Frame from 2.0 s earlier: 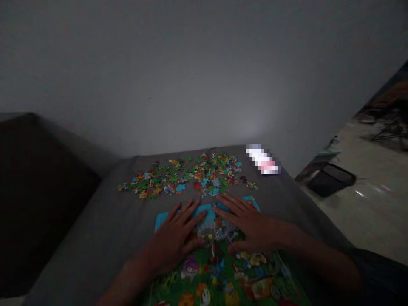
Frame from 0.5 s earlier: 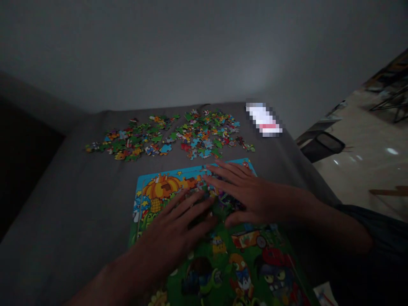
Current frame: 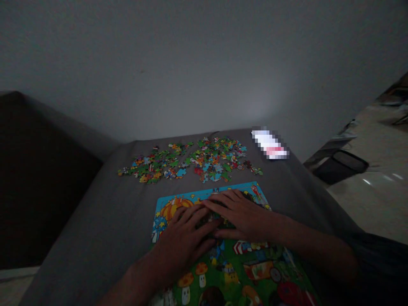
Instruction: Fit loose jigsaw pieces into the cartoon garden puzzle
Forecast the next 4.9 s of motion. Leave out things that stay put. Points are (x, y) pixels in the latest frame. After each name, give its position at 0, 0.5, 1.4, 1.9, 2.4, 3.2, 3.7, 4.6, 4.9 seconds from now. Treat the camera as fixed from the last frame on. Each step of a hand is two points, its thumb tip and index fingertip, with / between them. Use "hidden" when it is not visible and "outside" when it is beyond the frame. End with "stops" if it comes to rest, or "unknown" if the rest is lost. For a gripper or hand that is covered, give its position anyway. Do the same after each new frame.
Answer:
orange jigsaw piece: hidden hidden (202, 213) hidden hidden (147, 191) stops
left hand: (215, 244)/(225, 218) (218, 242)/(218, 206) (198, 218)/(199, 212) (171, 190)/(171, 187) (172, 192)/(177, 197) (200, 215)/(202, 223) (179, 193)/(173, 207) (180, 205)/(184, 202) (170, 182)/(171, 185)
right hand: (214, 238)/(202, 205) (212, 230)/(200, 200) (225, 208)/(215, 199) (236, 182)/(229, 178) (233, 185)/(226, 182) (215, 218)/(212, 221) (220, 204)/(215, 201) (223, 222)/(216, 212) (222, 209)/(220, 207)

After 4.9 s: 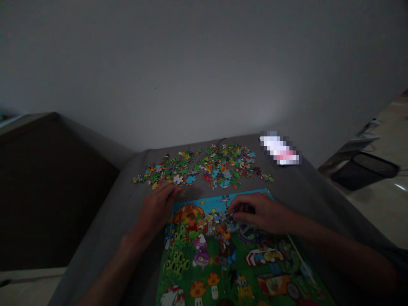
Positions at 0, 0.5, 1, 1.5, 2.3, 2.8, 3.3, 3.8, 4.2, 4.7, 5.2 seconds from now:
yellow patterned jigsaw piece: hidden hidden hidden hidden hidden (210, 219) (210, 219) (199, 189) stops
left hand: (181, 189)/(182, 191) (175, 183)/(181, 176) (174, 177)/(175, 177) (180, 187)/(183, 185) (187, 193)/(190, 183) (201, 228)/(205, 220) (201, 227)/(199, 223) (209, 222)/(214, 206) (214, 229)/(214, 221) (189, 174)/(188, 167) (230, 233)/(235, 214)
right hand: (233, 216)/(230, 214) (228, 230)/(215, 218) (223, 239)/(211, 221) (224, 245)/(212, 227) (226, 231)/(215, 225) (237, 206)/(230, 201) (239, 218)/(229, 209) (265, 247)/(247, 218) (259, 238)/(249, 219) (250, 222)/(234, 211) (249, 221)/(242, 216)

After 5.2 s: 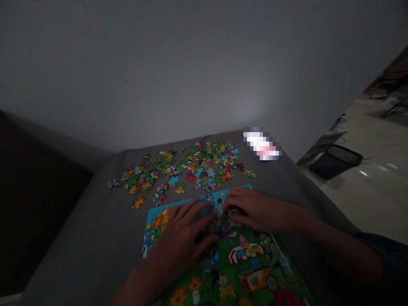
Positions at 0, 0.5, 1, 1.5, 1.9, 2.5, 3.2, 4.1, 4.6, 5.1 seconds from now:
green jigsaw piece: hidden hidden hidden hidden hidden (173, 241) (179, 246) (197, 229) (136, 208) (131, 213)
gray-purple jigsaw piece: hidden hidden (203, 231) (161, 204) (147, 206) (130, 209) (130, 209) (130, 209) hidden hidden
green jigsaw piece: hidden hidden hidden hidden hidden hidden hidden (205, 229) (242, 174) (241, 184)
left hand: (213, 235)/(217, 214) (210, 244)/(214, 224) (207, 236)/(211, 232) (169, 203)/(176, 194) (153, 225)/(154, 207) (172, 249)/(180, 227) (175, 249)/(177, 241) (196, 235)/(208, 218) (135, 204)/(143, 196) outside/(176, 295)
right hand: (232, 220)/(224, 216) (227, 233)/(221, 225) (216, 238)/(218, 240) (230, 197)/(229, 196) (225, 206)/(217, 195) (210, 257)/(192, 241) (212, 236)/(203, 233) (209, 233)/(210, 235) (244, 174)/(240, 172) outside/(223, 282)

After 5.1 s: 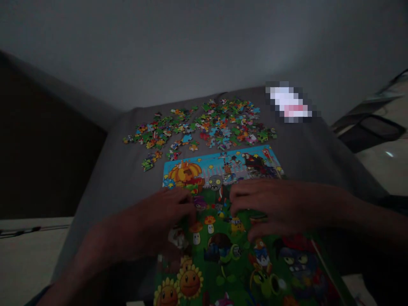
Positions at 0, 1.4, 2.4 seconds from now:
multicolored joined jigsaw pieces: hidden (214, 192) (220, 204)
left hand: (176, 256)/(192, 225) (199, 197)/(196, 199) (199, 169)/(202, 165)
right hand: (248, 237)/(235, 219) (248, 151)/(244, 148) (224, 203)/(218, 201)

